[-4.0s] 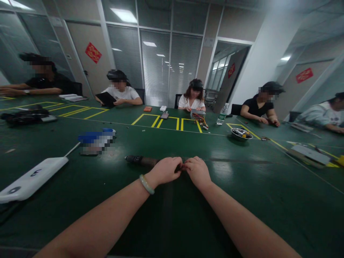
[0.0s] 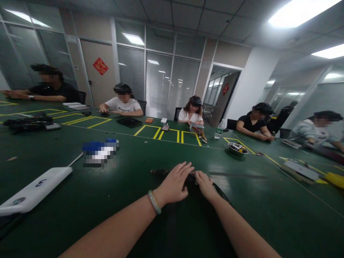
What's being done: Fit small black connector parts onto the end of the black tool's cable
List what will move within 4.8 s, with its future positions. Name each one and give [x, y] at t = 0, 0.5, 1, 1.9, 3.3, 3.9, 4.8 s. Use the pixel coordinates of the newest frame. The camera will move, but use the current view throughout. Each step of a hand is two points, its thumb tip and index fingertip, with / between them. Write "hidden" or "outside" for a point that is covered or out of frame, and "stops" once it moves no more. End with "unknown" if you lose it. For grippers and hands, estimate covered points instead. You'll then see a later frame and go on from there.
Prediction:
black electric screwdriver with cable: [180, 176] [162, 176] stops
left hand: [186, 188]/[195, 170] [186, 185]/[188, 174] [183, 185]/[184, 181] [182, 182]/[182, 179] [185, 185]/[184, 182] stops
right hand: [197, 173]/[192, 175] [202, 195]/[206, 187] [208, 174]/[206, 174] [200, 171]/[198, 171] [196, 180]/[193, 180] [192, 184]/[191, 184] [191, 185]/[190, 185]

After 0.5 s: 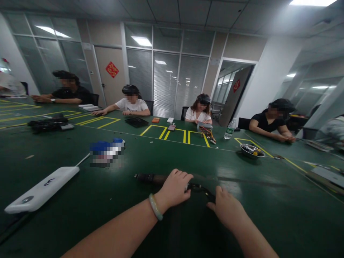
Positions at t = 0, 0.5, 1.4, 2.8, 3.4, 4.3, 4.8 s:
left hand: [192, 191]/[194, 178] [188, 191]/[189, 186] [187, 188]/[188, 184] [191, 191]/[189, 188] stops
right hand: [210, 204]/[214, 194] [217, 179]/[214, 179] [208, 176]/[206, 176] [203, 186]/[200, 186] [199, 190]/[198, 190] [197, 191]/[196, 191] [197, 191]/[196, 192]

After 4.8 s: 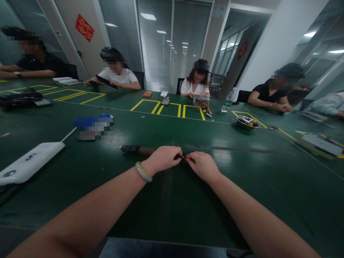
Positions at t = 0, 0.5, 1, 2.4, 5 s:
left hand: [181, 160]/[181, 156] [181, 160]/[181, 156] [181, 159]/[181, 157] [181, 159]/[180, 158] [183, 180]/[178, 178]

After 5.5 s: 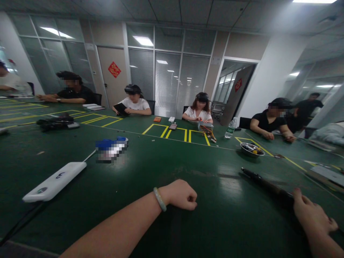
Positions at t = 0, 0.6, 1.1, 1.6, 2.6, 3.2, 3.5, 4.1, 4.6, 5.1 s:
black electric screwdriver with cable: [274, 189] [201, 170] [170, 173] stops
left hand: [196, 207]/[190, 205] [200, 197]/[196, 197] [192, 180]/[193, 169] [190, 182]/[192, 171] [192, 184]/[196, 178] [190, 185]/[194, 178] [188, 186]/[191, 182] [192, 185]/[192, 182] stops
right hand: [294, 192]/[299, 193] [210, 164]/[206, 167] [197, 187]/[202, 173] [227, 183]/[222, 184] [216, 173]/[212, 171] [207, 191]/[205, 190] [202, 181]/[201, 182] [200, 187]/[199, 188] stops

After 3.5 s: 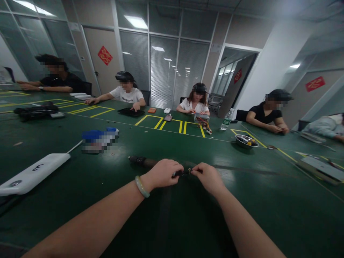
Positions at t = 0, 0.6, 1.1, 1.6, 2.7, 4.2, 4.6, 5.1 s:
left hand: [179, 177]/[182, 173] [183, 176]/[183, 173] [182, 176]/[182, 175] [182, 176]/[183, 174] [182, 176]/[182, 173] [185, 175]/[185, 174] [184, 170]/[184, 172] [184, 177]/[184, 170]
right hand: [194, 171]/[193, 173] [191, 178]/[191, 178] [191, 175]/[191, 176] [191, 175]/[191, 176] [187, 172]/[185, 171] [190, 175]/[187, 168] [188, 174]/[188, 171] [194, 168]/[193, 169]

